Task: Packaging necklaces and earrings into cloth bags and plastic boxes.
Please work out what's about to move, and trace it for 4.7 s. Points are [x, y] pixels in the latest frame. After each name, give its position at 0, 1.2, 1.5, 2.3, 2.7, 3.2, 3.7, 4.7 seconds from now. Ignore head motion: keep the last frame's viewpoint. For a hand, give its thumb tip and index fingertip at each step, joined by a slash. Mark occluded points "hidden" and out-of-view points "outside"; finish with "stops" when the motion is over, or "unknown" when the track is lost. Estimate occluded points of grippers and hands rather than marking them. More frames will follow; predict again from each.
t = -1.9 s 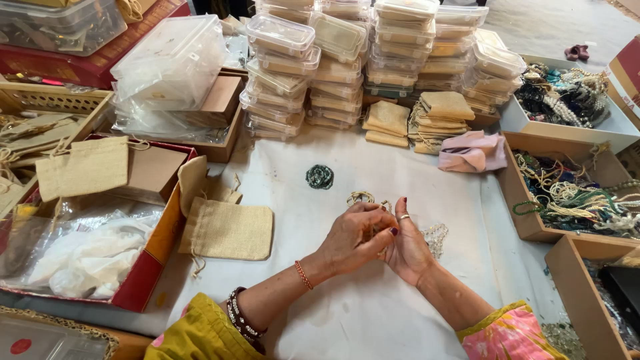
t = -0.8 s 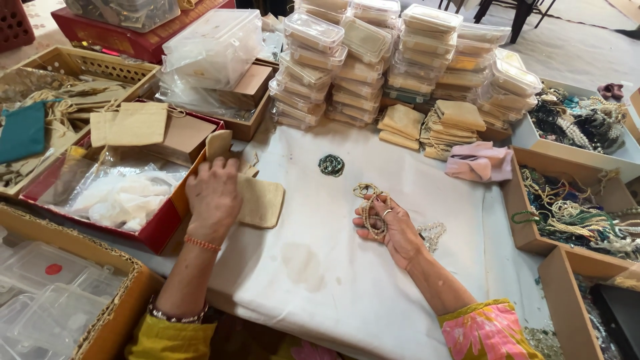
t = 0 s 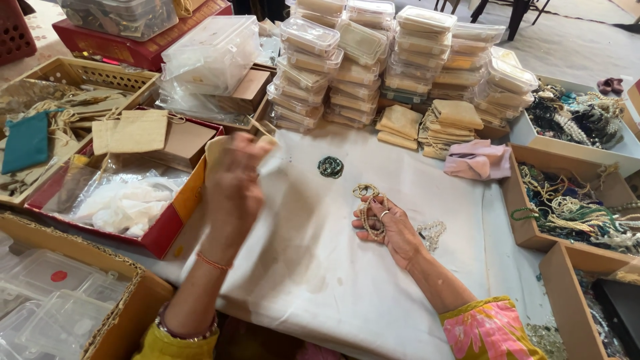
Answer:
cream bead necklace: [374, 217] [397, 203] [380, 203] [359, 199] [361, 200] hidden hidden hidden
beige cloth drawstring pouch: [236, 158] [317, 199] [324, 199] [326, 202] [333, 201] [342, 183] [337, 191] [358, 192]
left hand: [251, 172]/[270, 151] [350, 212]/[354, 213] [366, 218]/[368, 197] [365, 221]/[366, 195] [368, 218]/[371, 192] [351, 194]/[354, 169] [359, 206]/[363, 179] [354, 209]/[368, 177]
right hand: [375, 202]/[363, 201] [399, 189]/[390, 186] [391, 191]/[382, 179] [376, 211]/[363, 193] [372, 211]/[365, 200] [370, 202]/[373, 186] [371, 208]/[362, 196] [382, 211]/[365, 199]

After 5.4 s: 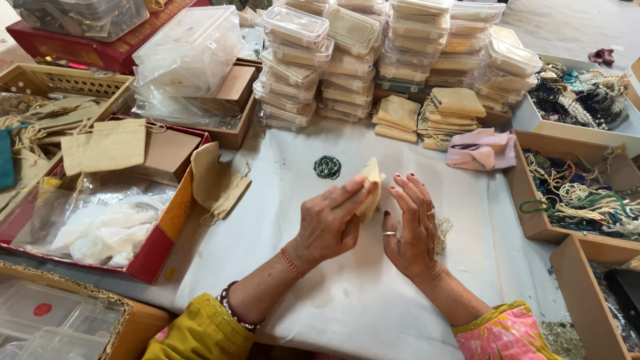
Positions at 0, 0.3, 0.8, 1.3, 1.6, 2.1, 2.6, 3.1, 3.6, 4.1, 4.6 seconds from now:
beige cloth drawstring pouch: [368, 190] [378, 221] [381, 206] [328, 159] [370, 193] [379, 207] [376, 210] [379, 228] [369, 236] [366, 233] [358, 230]
left hand: [349, 209]/[367, 180] [356, 218]/[380, 203] [375, 215]/[378, 210] [324, 171]/[329, 164] [354, 198]/[361, 189] [363, 216]/[368, 196] [365, 214]/[368, 207] [365, 209]/[377, 194] [357, 224]/[362, 219] [360, 224]/[368, 202] [358, 214]/[361, 203]
right hand: [392, 213]/[393, 188] [383, 223]/[381, 202] [397, 195]/[384, 189] [401, 198]/[395, 200] [391, 202]/[383, 199] [386, 214]/[378, 212] [376, 224]/[373, 209] [384, 236]/[375, 223] [382, 227]/[378, 220] [382, 222]/[380, 218] [383, 240]/[373, 217]

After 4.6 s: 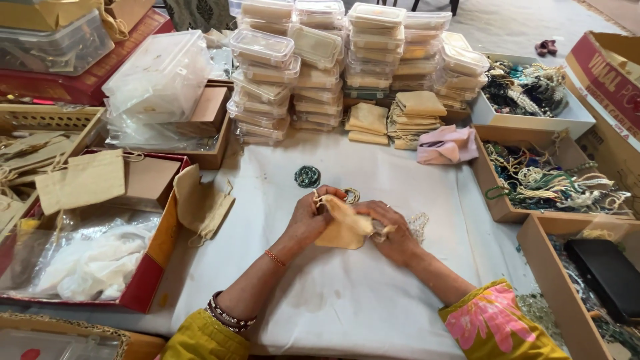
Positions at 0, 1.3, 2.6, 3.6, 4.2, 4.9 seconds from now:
beige cloth drawstring pouch: [343, 225] [343, 207] [358, 202] [371, 121] [380, 110] [369, 114]
left hand: [341, 210]/[343, 200] [322, 190]/[323, 190] [347, 208]/[344, 195] [358, 105]/[357, 106] [363, 109]/[371, 95] [354, 168]/[362, 147]
right hand: [367, 231]/[355, 211] [358, 223]/[353, 201] [366, 208]/[371, 192] [356, 223]/[357, 217] [364, 225]/[359, 214] [359, 223]/[361, 219]

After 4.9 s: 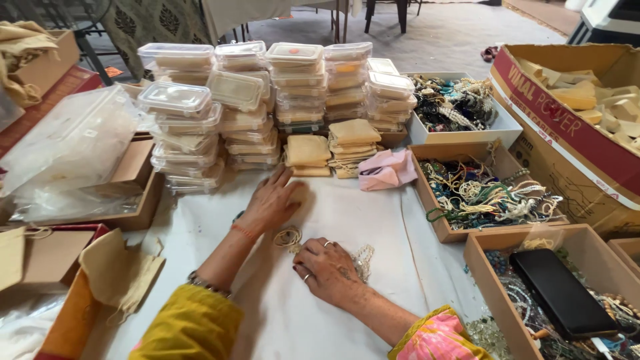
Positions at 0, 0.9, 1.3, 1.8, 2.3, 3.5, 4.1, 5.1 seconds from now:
beige cloth drawstring pouch: [120, 272] [120, 272] [120, 272] [151, 271] [143, 251] [176, 253] stops
dark green bead necklace: [239, 217] [239, 217] [239, 217] [239, 217] [239, 217] [244, 223] [247, 224] [309, 250]
gold necklace with pendant: [288, 239] [288, 239] [288, 239] [288, 239] [290, 240] [349, 203] [356, 203] [356, 203]
left hand: [297, 206]/[302, 184] [254, 247]/[244, 224] [178, 234]/[177, 214] [123, 228]/[123, 216] [200, 234]/[210, 227] [250, 254]/[244, 225] [246, 241]/[239, 229] [285, 260]/[283, 240]
right hand: [298, 270]/[300, 264] [312, 254]/[311, 249] [312, 256]/[312, 248] [312, 258]/[311, 247] [294, 295]/[281, 267] [337, 232]/[345, 213] [312, 260]/[312, 239] [311, 262]/[307, 233]

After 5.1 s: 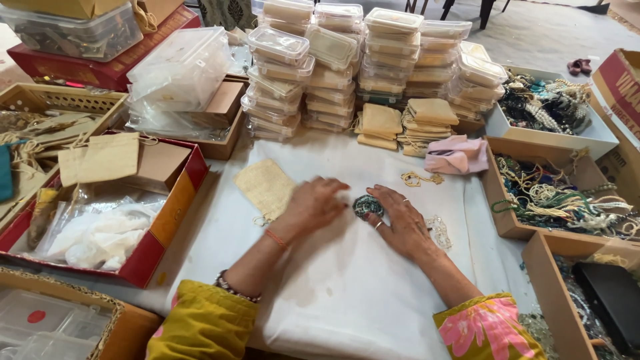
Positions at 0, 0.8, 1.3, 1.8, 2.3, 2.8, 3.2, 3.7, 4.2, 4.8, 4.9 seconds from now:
beige cloth drawstring pouch: [265, 187] [276, 195] [276, 191] [305, 186] [312, 188] [327, 195] [327, 203] [325, 198] [345, 197] [371, 191] [370, 187]
dark green bead necklace: [367, 207] [364, 219] [370, 203] [374, 201] [377, 201] [381, 201] [355, 213] [351, 208] [345, 203] hidden hidden
left hand: [345, 210]/[345, 192] [321, 205]/[329, 200] [316, 198]/[321, 188] [332, 199]/[336, 195] [332, 210]/[340, 203] [352, 223]/[361, 209] [358, 228]/[355, 217] [360, 220]/[359, 197] [335, 202]/[353, 183] [354, 199]/[356, 190] [351, 190]/[357, 179]
right hand: [369, 217]/[370, 191] [357, 228]/[352, 199] [382, 219]/[361, 204] [375, 217]/[364, 198] [396, 221]/[375, 205] [383, 202]/[374, 188] [364, 223]/[353, 200] [362, 223]/[358, 211] [374, 204]/[375, 179] [390, 190]/[381, 180] [392, 191]/[389, 187]

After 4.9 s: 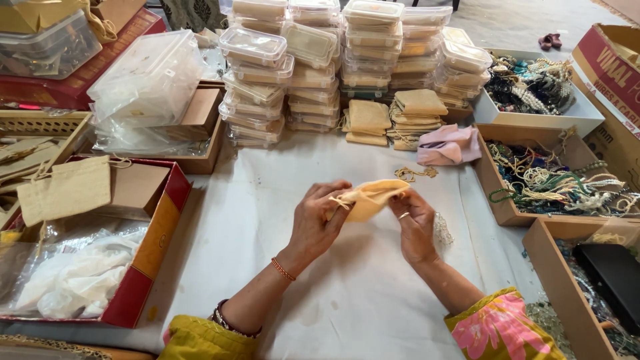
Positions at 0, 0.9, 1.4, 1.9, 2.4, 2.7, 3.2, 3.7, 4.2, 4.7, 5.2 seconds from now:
beige cloth drawstring pouch: [371, 199] [353, 209] [348, 208] [344, 212] [346, 218] [350, 220] [358, 212] [353, 225] [350, 227] [353, 228] [357, 209]
left hand: [351, 204]/[356, 192] [337, 224]/[343, 207] [342, 227]/[338, 224] [333, 208]/[327, 206] [334, 215]/[333, 199] [339, 219]/[345, 199] [348, 220]/[349, 200] [339, 215]/[337, 202] [341, 218]/[343, 210] [344, 222]/[338, 215] [340, 207]/[339, 199]
right hand: [392, 198]/[388, 194] [380, 227]/[366, 210] [364, 229]/[366, 220] [369, 214]/[372, 190] [362, 225]/[359, 200] [362, 220]/[367, 188] [372, 212]/[373, 204] [368, 221]/[372, 197] [356, 232]/[353, 208] [364, 219]/[367, 199] [370, 208]/[372, 201]

